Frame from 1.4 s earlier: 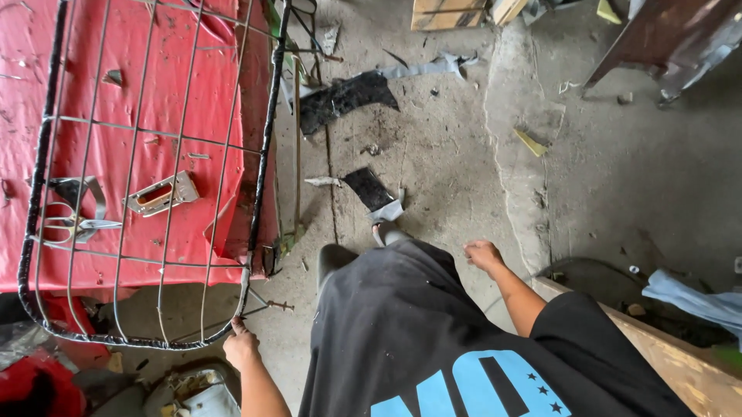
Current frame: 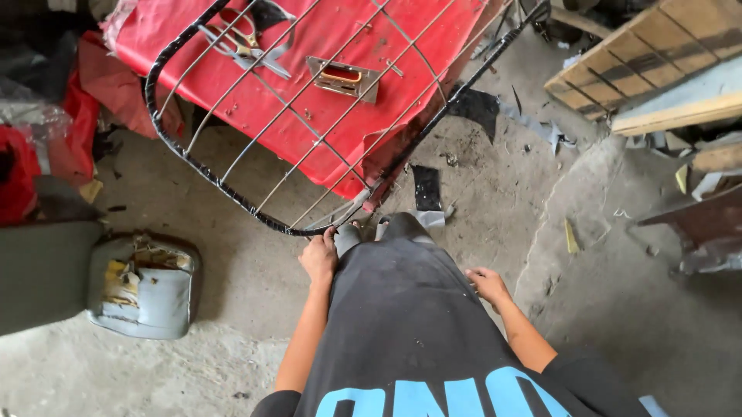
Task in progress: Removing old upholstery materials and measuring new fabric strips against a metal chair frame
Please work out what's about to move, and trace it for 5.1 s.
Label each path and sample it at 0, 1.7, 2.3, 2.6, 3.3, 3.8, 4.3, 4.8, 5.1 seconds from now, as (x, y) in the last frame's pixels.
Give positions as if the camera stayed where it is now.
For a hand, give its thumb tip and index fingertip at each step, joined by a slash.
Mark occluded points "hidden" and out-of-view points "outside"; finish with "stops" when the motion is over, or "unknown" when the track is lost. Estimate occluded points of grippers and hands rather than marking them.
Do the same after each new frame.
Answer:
black metal wire chair frame: (330, 81) hidden (367, 68) (361, 74) (366, 50) (371, 54) stops
scissors with yellowish handles: (247, 50) (247, 50) (247, 50) (247, 50) (247, 50) (249, 65) (277, 20) (266, 12) (304, 119)
wide black vinyl piece with grey backing: (428, 195) (483, 201) (485, 220) (464, 193) (486, 145) (454, 193) (451, 191) (490, 119) outside
left hand: (332, 227)/(328, 245) (301, 231)/(304, 248) (321, 223)/(315, 239) (329, 234)/(318, 244) (253, 159)/(252, 160) (257, 58)/(262, 59) (277, 39)/(273, 43) (267, 43)/(262, 32) (300, 111)/(311, 131)
right hand: (465, 271)/(468, 272) (473, 229)/(465, 238) (512, 228)/(495, 238) (479, 210)/(480, 212) (488, 169)/(498, 158) (466, 216)/(460, 212) (462, 211)/(455, 208) (513, 136)/(515, 122) (425, 26)/outside

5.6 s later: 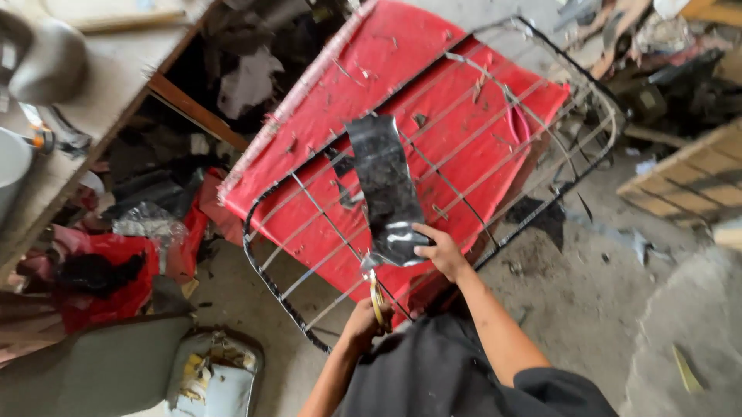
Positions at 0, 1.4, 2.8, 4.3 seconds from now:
scissors with yellowish handles: (377, 297) (402, 298) (406, 295) (412, 294)
wide black vinyl piece with grey backing: (386, 191) (386, 198) (389, 218) (395, 247)
left hand: (390, 310)/(386, 313) (422, 323)/(421, 317) stops
right hand: (417, 251)/(412, 226) (417, 269)/(411, 229) (413, 272)/(410, 232) (426, 264)/(424, 229)

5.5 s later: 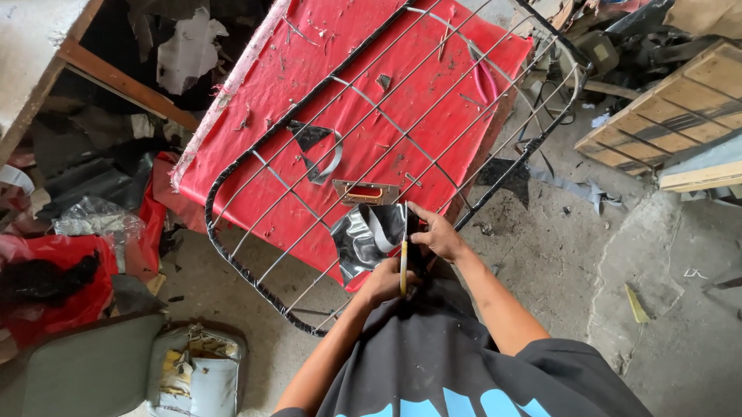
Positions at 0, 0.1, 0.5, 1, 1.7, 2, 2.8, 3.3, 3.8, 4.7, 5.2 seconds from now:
scissors with yellowish handles: (403, 255) (403, 257) (409, 252) (409, 252) (391, 261) (395, 262) (389, 260) (391, 264) (395, 259) stops
wide black vinyl piece with grey backing: (371, 235) (371, 237) (370, 239) (395, 101) (378, 142) (384, 138) (373, 159) (378, 168) (379, 177) (386, 187) (389, 195)
narrow grey-black vinyl strip: hidden hidden hidden (439, 161) hidden hidden (392, 139) stops
left hand: (416, 282)/(414, 285) (417, 283)/(416, 286) (419, 281)/(414, 284) (416, 285)/(409, 278) (402, 282)/(401, 265) (407, 290)/(403, 278) (409, 284)/(409, 277) (408, 289)/(409, 280) (410, 283)/(411, 277) (410, 288)/(411, 282) (414, 289)/(413, 285)
right hand: (409, 236)/(408, 201) (407, 233)/(407, 202) (395, 222)/(399, 218) (435, 71)/(425, 66) (391, 201)/(389, 173) (397, 200)/(401, 170) (389, 235)/(388, 192) (397, 228)/(393, 189) (393, 227)/(390, 193) (398, 233)/(398, 193) (404, 217)/(405, 185)

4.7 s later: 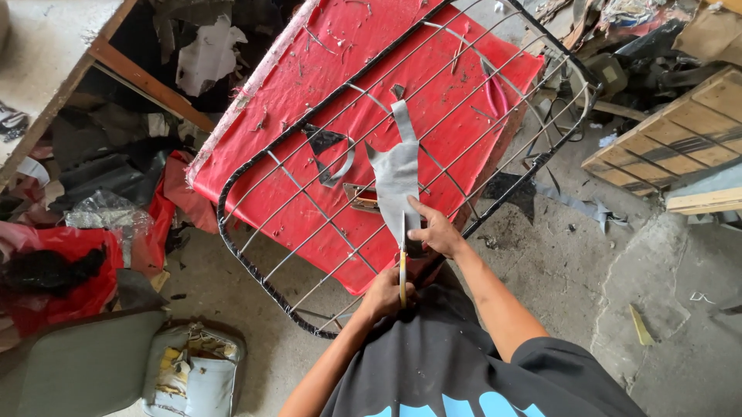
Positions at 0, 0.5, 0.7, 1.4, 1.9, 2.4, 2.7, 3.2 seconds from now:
scissors with yellowish handles: (402, 264) (405, 264) (404, 264) (405, 264) (403, 260) (402, 253) (399, 251) (377, 210)
wide black vinyl piece with grey backing: (397, 191) (398, 199) (390, 200) (388, 204) (388, 209) (397, 215) (386, 212) (382, 224)
narrow black vinyl strip with grey backing: hidden hidden (416, 247) (414, 241) (416, 236) (415, 230) (416, 237) (420, 242)
left hand: (416, 292)/(417, 287) (419, 293)/(419, 289) (420, 290)/(418, 288) (422, 291)/(421, 284) (418, 285)/(419, 278) (421, 282)/(421, 274) (418, 280)/(421, 269) (395, 234)/(385, 236)
right hand: (407, 237)/(408, 197) (412, 221)/(415, 190) (410, 229)/(409, 192) (409, 223)/(407, 194) (410, 238)/(405, 195) (415, 246)/(406, 199) (419, 254)/(404, 209) (424, 251)/(410, 206)

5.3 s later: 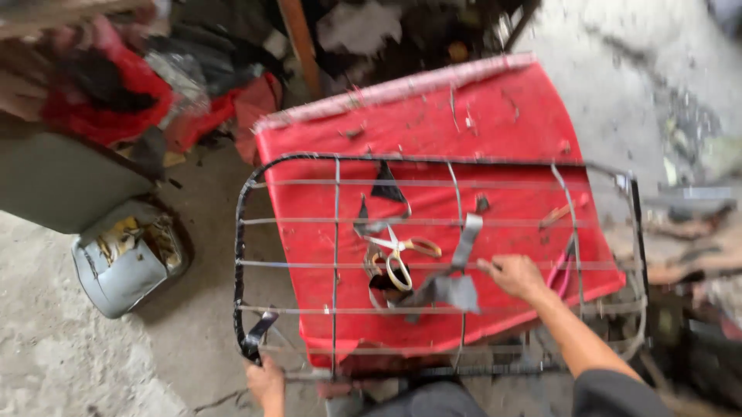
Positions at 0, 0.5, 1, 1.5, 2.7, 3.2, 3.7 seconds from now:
black metal wire chair frame: (438, 266) (442, 272) (435, 250) (425, 235) (401, 254) (435, 255) (450, 231)
narrow black vinyl strip with grey backing: (257, 334) (261, 361) (265, 388) (291, 366) hidden hidden hidden
right hand: (480, 262)/(504, 276) (482, 267)/(514, 275) (461, 229)/(491, 235) (480, 233)/(486, 222) (550, 317)/(520, 325) (556, 325)/(543, 332) (569, 262)/(553, 273)

